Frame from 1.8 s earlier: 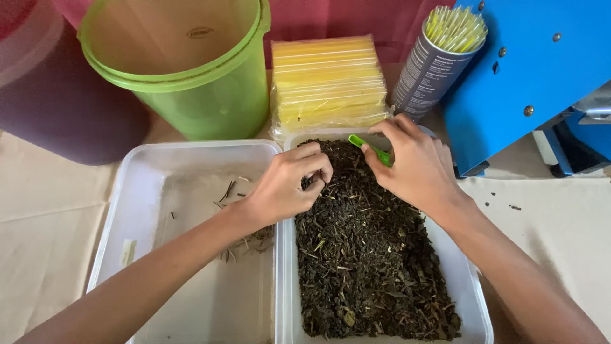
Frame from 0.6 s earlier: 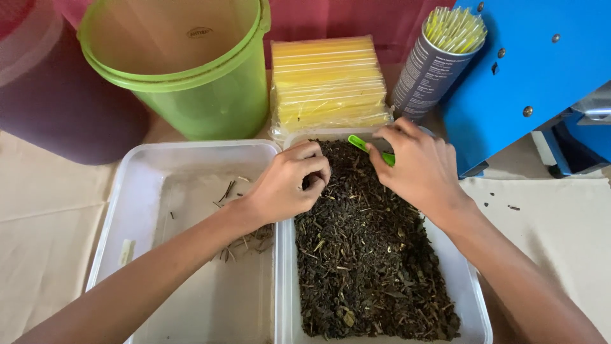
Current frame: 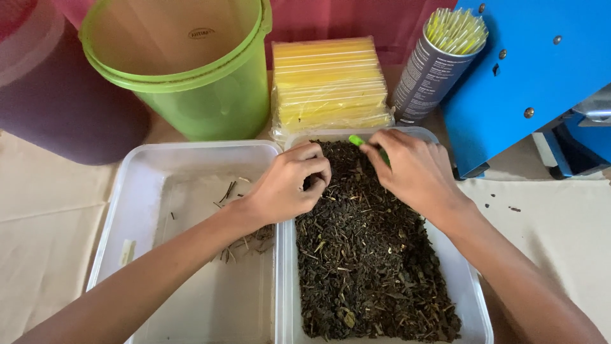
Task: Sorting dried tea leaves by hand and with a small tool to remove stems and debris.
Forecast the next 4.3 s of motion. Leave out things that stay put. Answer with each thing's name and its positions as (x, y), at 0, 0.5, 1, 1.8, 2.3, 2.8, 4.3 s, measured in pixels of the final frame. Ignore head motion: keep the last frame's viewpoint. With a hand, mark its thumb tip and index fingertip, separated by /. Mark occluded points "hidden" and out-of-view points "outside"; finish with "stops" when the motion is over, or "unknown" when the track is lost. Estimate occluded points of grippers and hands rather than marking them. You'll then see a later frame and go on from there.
small green plastic scoop: (381, 154) (389, 148) (384, 149) (369, 152) (370, 146) (370, 144) (376, 146)
right hand: (368, 146)/(372, 148) (376, 135)/(374, 126) (377, 135)/(378, 131) (366, 158)/(371, 169) (370, 145)/(374, 155) (372, 145)/(376, 153) (382, 132)/(378, 129)

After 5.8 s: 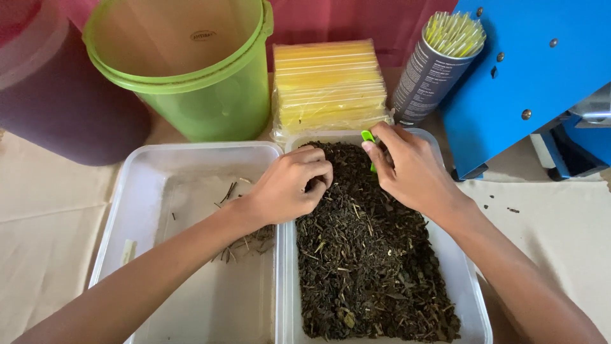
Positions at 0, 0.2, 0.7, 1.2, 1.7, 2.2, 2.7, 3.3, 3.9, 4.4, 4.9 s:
right hand: (370, 142)/(369, 143) (370, 142)/(370, 144) (368, 144)/(367, 145) (366, 147)/(364, 151) (372, 143)/(368, 142) (368, 152)/(369, 148) (374, 142)/(378, 149) (388, 134)/(386, 130) (392, 145)/(390, 144) (383, 158)/(388, 161) (372, 150)/(380, 156)

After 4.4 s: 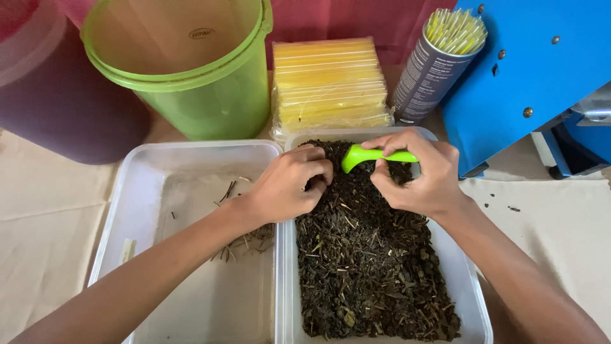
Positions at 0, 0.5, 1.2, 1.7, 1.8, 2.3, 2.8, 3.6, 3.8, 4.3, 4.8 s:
small green plastic scoop: (372, 155) (372, 150) (370, 151) (367, 150) (366, 149) (363, 150) (368, 148) (370, 149) (369, 150) (367, 161) (376, 176)
right hand: (382, 157)/(387, 160) (370, 149)/(379, 156) (363, 147)/(364, 145) (359, 149)/(360, 142) (361, 146)/(360, 141) (352, 151)/(350, 149) (362, 143)/(363, 147) (366, 142)/(370, 147) (368, 144)/(370, 150) (365, 155)/(366, 161) (356, 181)/(356, 183)

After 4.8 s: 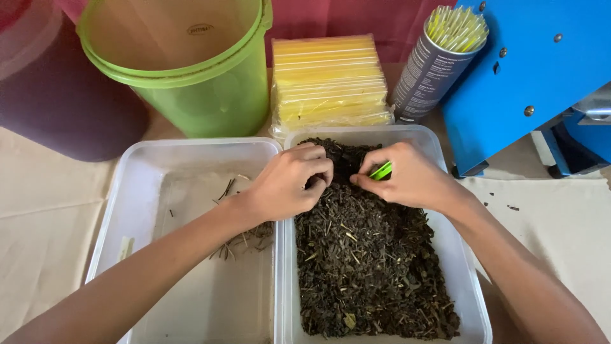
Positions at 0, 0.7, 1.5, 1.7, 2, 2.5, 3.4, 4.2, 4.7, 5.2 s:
thin dried tea stem: hidden hidden (338, 215) (337, 214) (335, 212) (335, 193) (338, 193) (313, 201) hidden hidden
left hand: (317, 175)/(321, 189) (316, 176)/(320, 190) (320, 177)/(319, 188) (320, 179)/(320, 188) (321, 178)/(321, 188) (320, 179)/(321, 189) (332, 183)/(334, 184) (315, 198)/(312, 195) (228, 219)/(230, 217) (299, 218)/(306, 219)
right hand: (356, 179)/(356, 182) (349, 173)/(349, 162) (344, 230)/(349, 224) (344, 217)/(341, 218) (344, 212)/(338, 213) (343, 195)/(337, 194) (350, 194)/(341, 194) (322, 204)/(321, 197) (261, 223)/(245, 213) (347, 230)/(337, 200)

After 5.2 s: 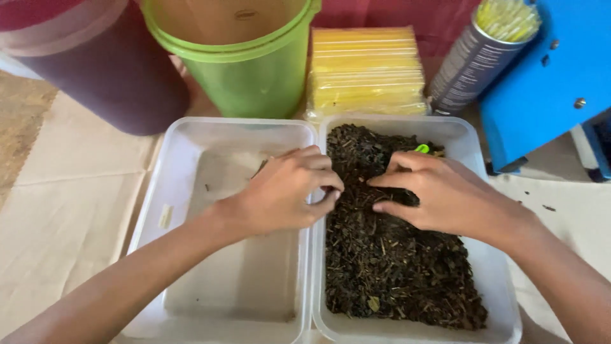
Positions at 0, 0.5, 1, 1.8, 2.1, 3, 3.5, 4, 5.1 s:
left hand: (333, 194)/(339, 196) (379, 181)/(384, 183) (362, 164)/(379, 170) (367, 191)/(357, 191) (381, 189)/(383, 190) (383, 188)/(390, 184) (378, 185)/(386, 182) (379, 186)/(384, 186) (379, 192)/(384, 189)
right hand: (377, 211)/(368, 183) (419, 174)/(401, 162) (415, 182)/(397, 173) (398, 186)/(401, 185) (398, 194)/(396, 194) (400, 191)/(394, 175) (413, 181)/(402, 177) (411, 185)/(401, 185) (406, 189)/(397, 187)

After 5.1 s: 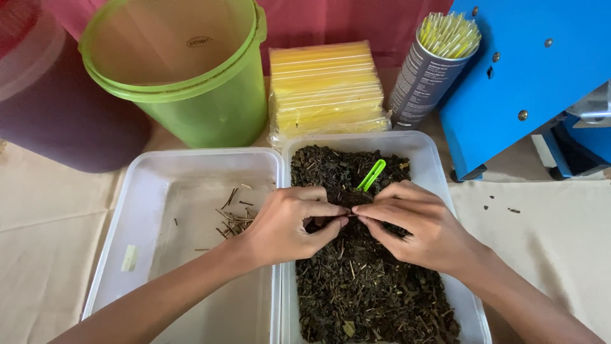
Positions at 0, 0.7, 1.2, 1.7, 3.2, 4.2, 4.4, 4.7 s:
small green plastic scoop: (367, 183) (366, 183) (372, 202) (393, 174) (400, 184) (376, 205) (376, 224) (372, 231)
thin dried tea stem: (350, 215) (347, 215) (347, 217) hidden hidden (346, 226) stops
left hand: (340, 219)/(345, 216) (340, 221)/(342, 220) (342, 220)/(342, 222) (340, 254)/(356, 245) (337, 218)/(345, 216) (340, 232)/(339, 226) stops
right hand: (366, 215)/(355, 215) (370, 191)/(366, 164) (368, 210)/(355, 179) (404, 179)/(385, 171) (392, 178)/(383, 168) (360, 215)/(360, 206) (358, 229)/(352, 220) (359, 237)/(354, 230)

